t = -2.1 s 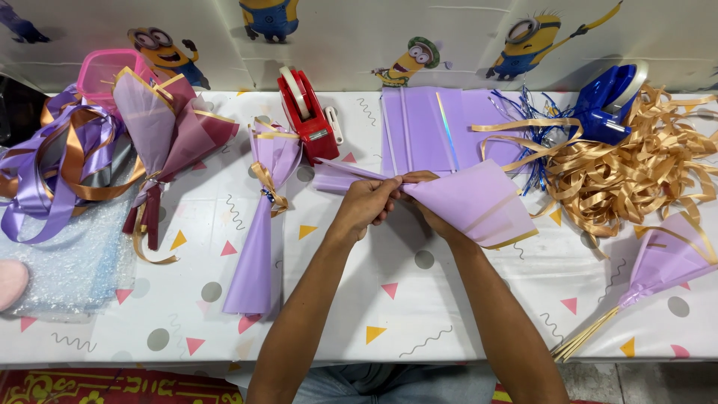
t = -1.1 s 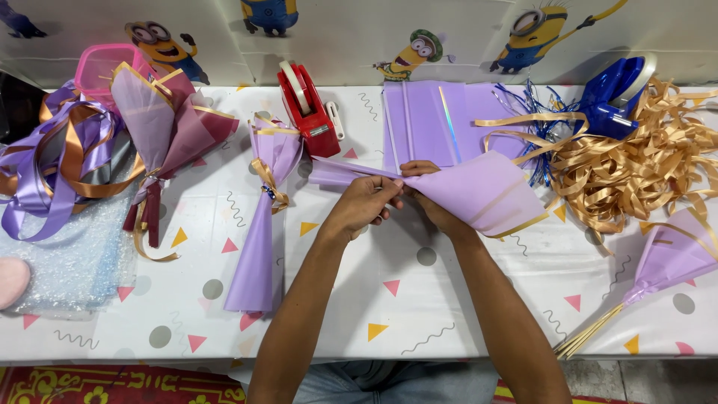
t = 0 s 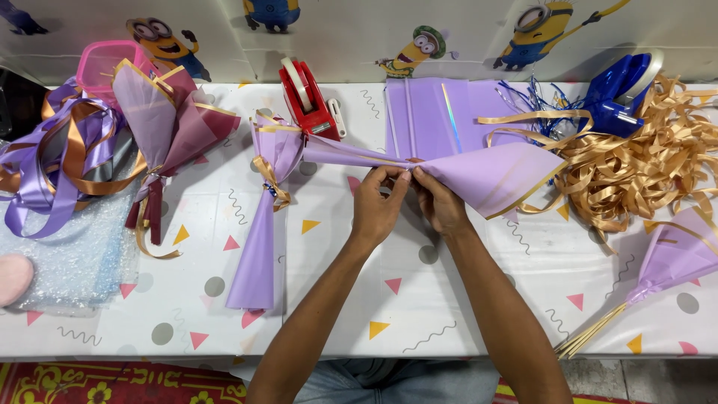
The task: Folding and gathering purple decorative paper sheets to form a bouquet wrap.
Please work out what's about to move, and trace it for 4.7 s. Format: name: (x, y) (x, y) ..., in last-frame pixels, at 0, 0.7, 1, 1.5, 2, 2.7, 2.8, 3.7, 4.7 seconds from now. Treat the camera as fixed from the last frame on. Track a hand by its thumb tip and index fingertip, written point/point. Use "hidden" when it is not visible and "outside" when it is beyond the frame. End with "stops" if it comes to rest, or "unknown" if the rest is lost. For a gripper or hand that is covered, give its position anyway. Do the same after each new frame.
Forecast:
lilac paper bouquet wrap with gold trim: (438, 171) (435, 171) (433, 171) (433, 171) (432, 172) (429, 176) (430, 176) (428, 179) (470, 159)
left hand: (406, 174)/(409, 177) (408, 174)/(404, 180) (404, 174)/(399, 181) (407, 173)/(395, 183) (407, 173)/(404, 172) (407, 175)/(401, 160) (407, 174)/(404, 160) (403, 171)/(401, 168) (336, 149)/(343, 140)
right hand: (412, 168)/(408, 156) (414, 164)/(406, 160) (416, 167)/(408, 167) (416, 160)/(406, 163) (417, 162)/(405, 166) (406, 168)/(396, 158) (405, 167)/(395, 154) (397, 168)/(390, 161) (449, 156)/(439, 153)

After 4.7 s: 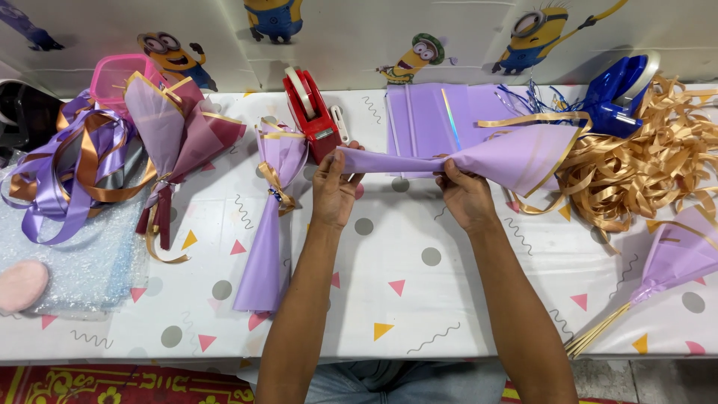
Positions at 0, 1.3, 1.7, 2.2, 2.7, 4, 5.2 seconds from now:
lilac paper bouquet wrap with gold trim: (469, 160) (437, 188) (430, 194) (428, 193) (425, 170) (390, 182) (401, 185)
left hand: (338, 153)/(345, 144) (421, 205)/(428, 221) (423, 212)/(427, 223) (421, 213)/(430, 223) (373, 168)/(382, 181) (348, 156)/(307, 146) (348, 147)/(311, 134)
right hand: (449, 158)/(439, 155) (428, 215)/(408, 190) (423, 210)/(404, 206) (416, 209)/(401, 198) (413, 189)/(415, 189) (384, 184)/(393, 187) (394, 192)/(403, 197)

